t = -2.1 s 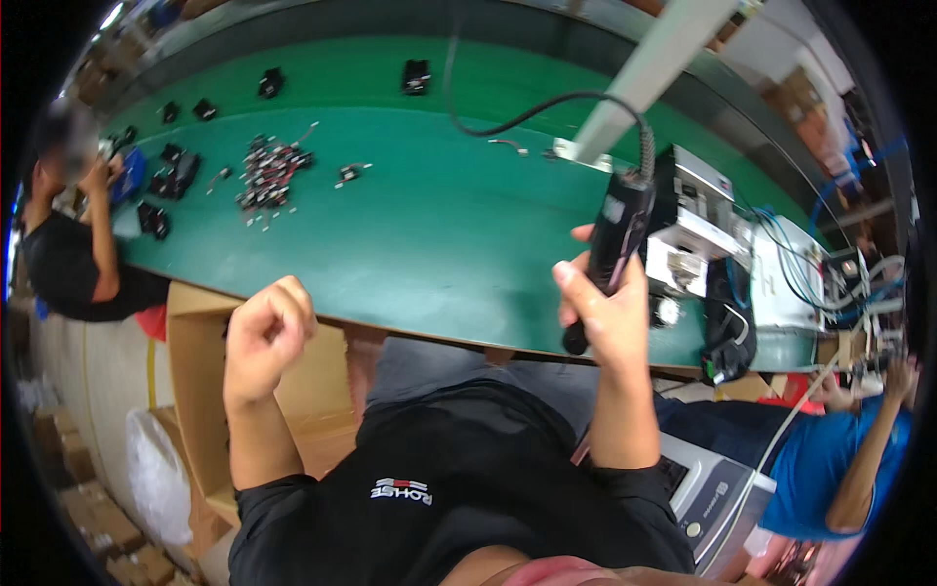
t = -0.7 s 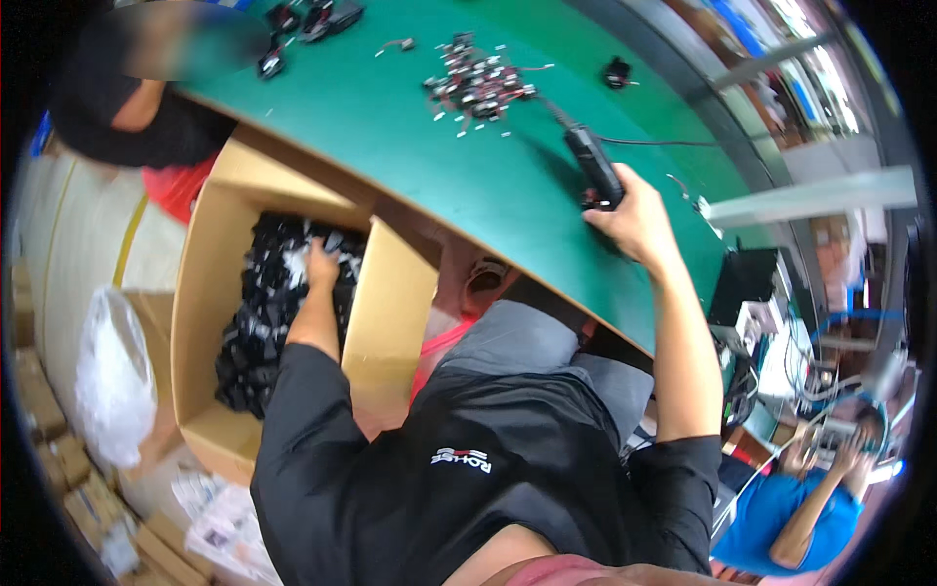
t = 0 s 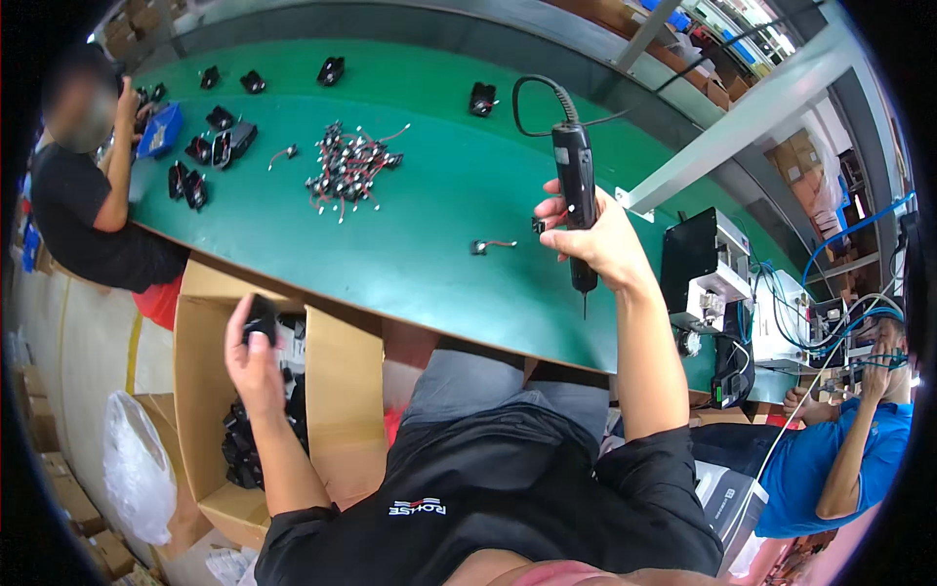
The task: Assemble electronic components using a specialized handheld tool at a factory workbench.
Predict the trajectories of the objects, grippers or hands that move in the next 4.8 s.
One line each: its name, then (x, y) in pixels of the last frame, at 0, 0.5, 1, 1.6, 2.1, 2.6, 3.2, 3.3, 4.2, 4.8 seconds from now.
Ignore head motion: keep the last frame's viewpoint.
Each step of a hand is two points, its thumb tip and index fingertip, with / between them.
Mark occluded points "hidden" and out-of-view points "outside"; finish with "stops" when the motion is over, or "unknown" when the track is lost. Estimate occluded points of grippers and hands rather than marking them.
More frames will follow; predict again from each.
black corded electric screwdriver: (577, 190) (646, 177) (599, 210) (639, 199) (640, 213) (618, 220) (612, 218) (608, 220) (782, 311) (783, 301)
black plastic housing: (261, 319) (572, 190) (549, 223) (575, 213) (571, 219) (576, 216) (581, 225) (581, 228) (590, 258) (595, 283)
small circuit board with red wire: (540, 227) (613, 201) (607, 208) (600, 217) (592, 226) hidden hidden hidden (590, 262) (592, 290)
left hand: (262, 333)/(252, 299) (591, 202)/(579, 197) (571, 238)/(566, 233) (587, 225)/(594, 208) (586, 254)/(579, 191) (588, 228)/(586, 186) (585, 235)/(597, 200) (594, 259)/(605, 199) (590, 297)/(605, 232) (598, 320)/(609, 266)
right hand: (547, 238)/(550, 193) (612, 216)/(626, 188) (581, 245)/(594, 207) (605, 226)/(620, 201) (606, 231)/(630, 202) (598, 241)/(623, 202) (594, 241)/(605, 208) (593, 239)/(607, 208) (811, 338)/(790, 276) (804, 334)/(777, 264)

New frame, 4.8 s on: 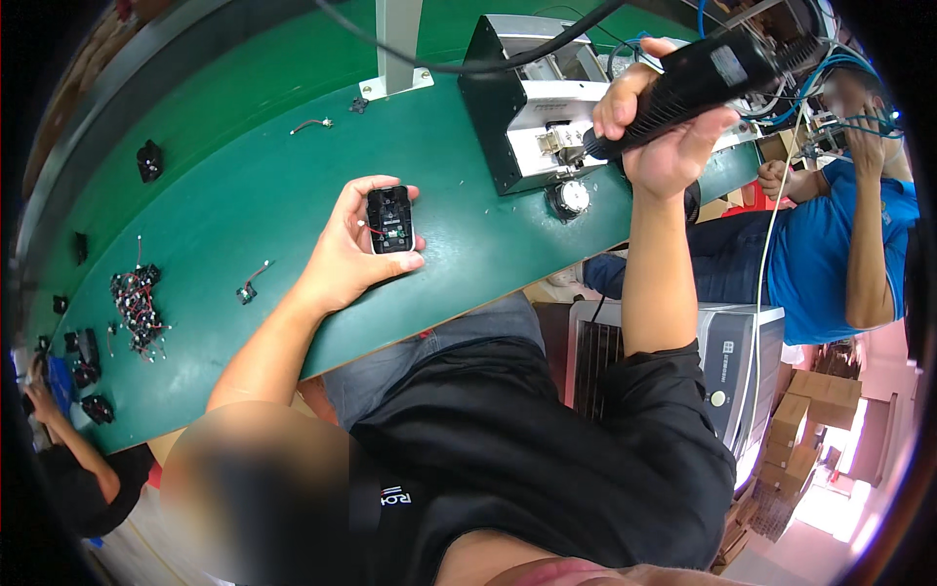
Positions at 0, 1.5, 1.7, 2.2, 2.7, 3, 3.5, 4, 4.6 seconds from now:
black corded electric screwdriver: (684, 91) (529, 179) (540, 134) (683, 87) (596, 165) (550, 164) (547, 169) outside (202, 63)
black plastic housing: (389, 220) (414, 259) (412, 257) (412, 244) (410, 248) (404, 252) (403, 251) (314, 201) (165, 147)
small circuit board with red wire: (391, 230) (428, 264) (420, 265) (416, 256) (420, 257) (422, 260) (421, 259) hidden hidden
left hand: (419, 261)/(400, 181) (449, 300)/(427, 227) (444, 298)/(422, 222) (440, 288)/(420, 210) (446, 288)/(422, 213) (447, 287)/(420, 213) (447, 284)/(416, 217) (324, 173)/(363, 168) (217, 143)/(160, 129)
right hand: (748, 134)/(642, 37) (597, 244)/(439, 143) (635, 185)/(482, 71) (742, 114)/(655, 40) (700, 221)/(539, 76) (643, 211)/(476, 96) (635, 217)/(481, 126) outside (208, 166)/(218, 87)

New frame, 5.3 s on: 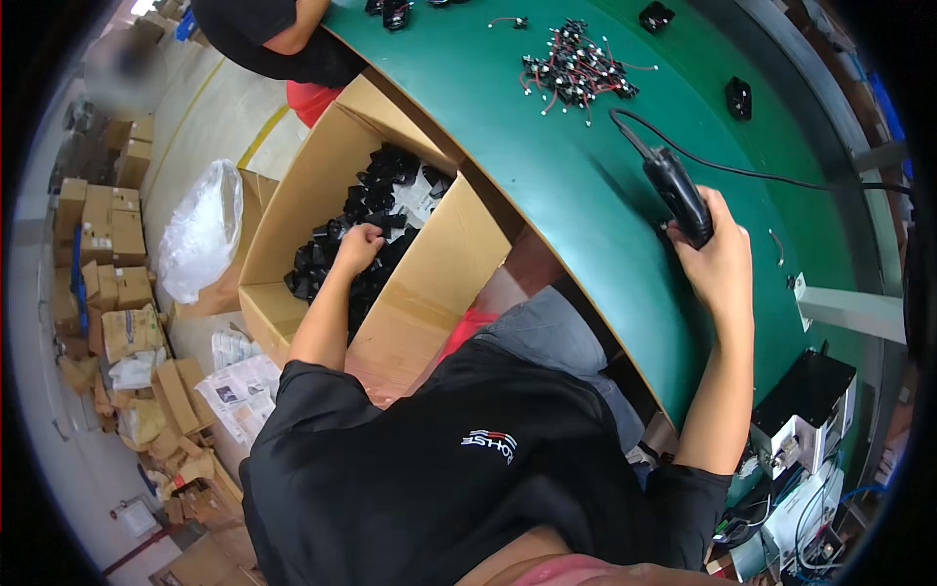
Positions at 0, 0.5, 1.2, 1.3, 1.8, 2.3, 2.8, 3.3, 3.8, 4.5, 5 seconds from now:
black corded electric screwdriver: (678, 195) (769, 253) (765, 335) (766, 346) (785, 404) (752, 366) (760, 386) (758, 391) (749, 370) (752, 363) (753, 361)
black plastic housing: hidden hidden (371, 188) (431, 190) (750, 338) (724, 345) (734, 362) (732, 373) (722, 355) stops
small circuit board with red wire: (666, 226) (715, 261) (718, 329) (716, 340) (757, 385) (728, 361) stops
left hand: (382, 241)/(376, 232) (452, 192)/(436, 187) (376, 201)/(354, 153) (438, 226)/(426, 135) (721, 371)/(782, 332) (711, 362)/(755, 336) (723, 374)/(762, 349) (723, 381)/(751, 363) (711, 367)/(750, 345) stops
right hand: (675, 229)/(690, 194) (729, 276)/(749, 249) (722, 343)/(748, 312) (721, 352)/(750, 320) (752, 396)/(772, 393) (726, 367)/(751, 365) (731, 380)/(751, 380) (731, 386)/(756, 381) (723, 383)/(752, 373) (729, 376)/(756, 369) (730, 375)/(754, 369)

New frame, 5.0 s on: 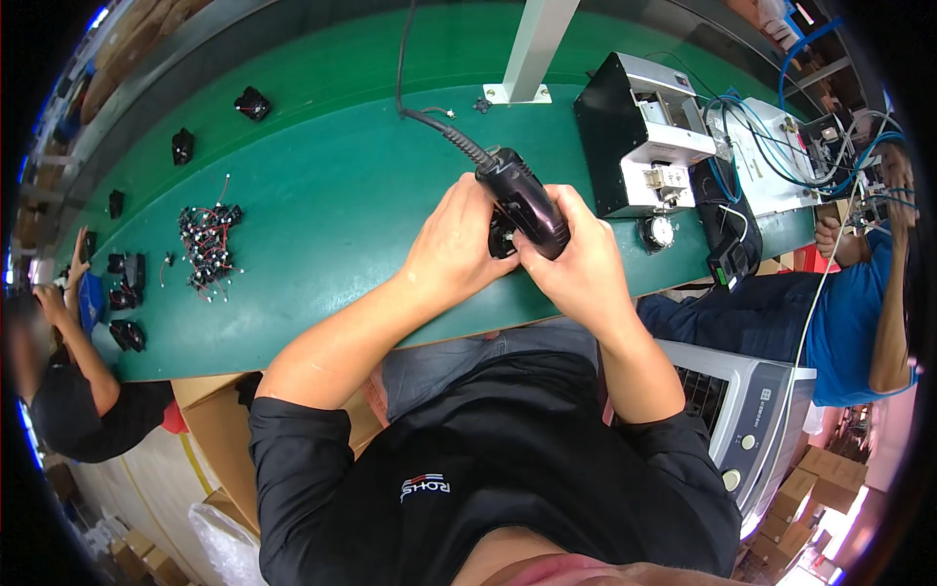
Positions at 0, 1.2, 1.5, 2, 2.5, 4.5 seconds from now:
black corded electric screwdriver: (524, 202) (508, 203) (504, 199) (500, 197) (802, 183) (665, 225)
left hand: (515, 245)/(510, 193) (510, 244)/(508, 197) (516, 243)/(505, 190) (513, 246)/(509, 192) (523, 279)/(514, 201) unknown
right hand: (524, 238)/(534, 204) (523, 241)/(529, 198) (521, 238)/(528, 194) (513, 236)/(524, 194) (856, 230)/(801, 122) (725, 301)/(613, 144)

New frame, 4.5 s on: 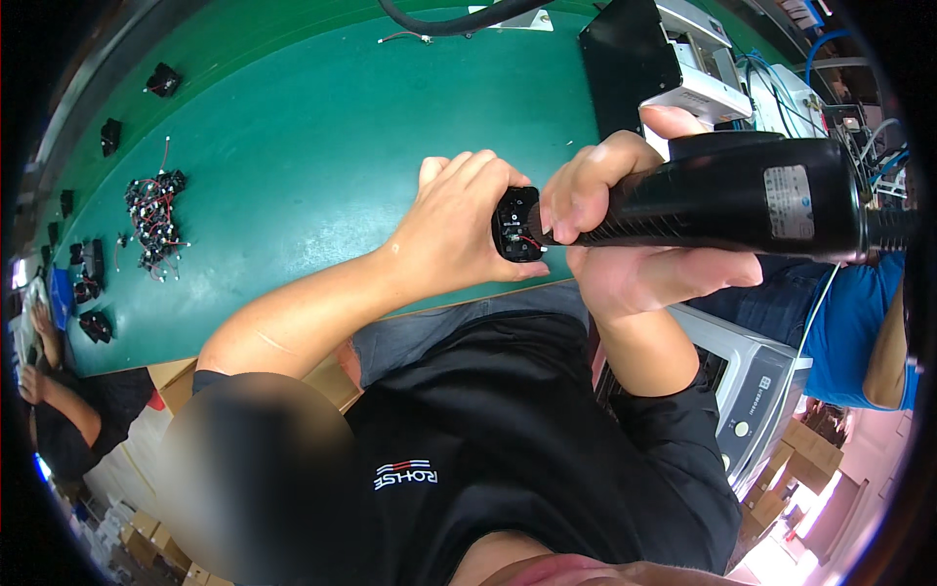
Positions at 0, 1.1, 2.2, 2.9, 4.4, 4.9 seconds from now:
black corded electric screwdriver: (710, 202) (820, 191) (831, 163) (812, 134) (801, 120) (725, 176)
right hand: (765, 311)/(648, 83) (867, 301)/(831, 104) (884, 236)/(826, 89) (858, 178)/(793, 74) (859, 168)/(780, 60) (795, 271)/(660, 63)

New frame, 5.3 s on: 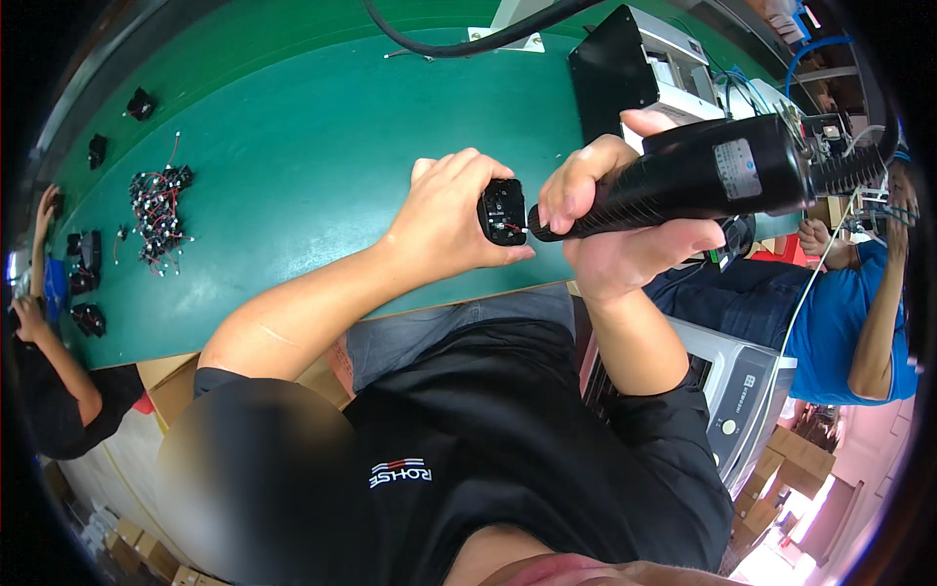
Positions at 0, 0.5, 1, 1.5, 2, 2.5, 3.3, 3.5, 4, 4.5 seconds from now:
black corded electric screwdriver: (676, 179) (687, 94) outside outside outside (804, 145) (771, 125) (773, 183) (712, 179) (712, 181)
black plastic housing: (502, 211) (497, 193) (281, 49) (209, 55) stops
black plastic housing: (94, 321) (94, 321) (94, 321) (94, 321) (94, 323) (347, 193) (527, 223) (531, 225) (534, 227) (538, 230)
left hand: (520, 255)/(507, 181) (516, 243)/(503, 156) (315, 52)/(286, 41) (120, 167)/(109, 146) (117, 318)/(85, 309) (390, 259)/(349, 123) (541, 267)/(535, 184) (545, 273)/(541, 193) unknown
right hand: (738, 257)/(615, 99) (792, 169)/(626, 13) unknown

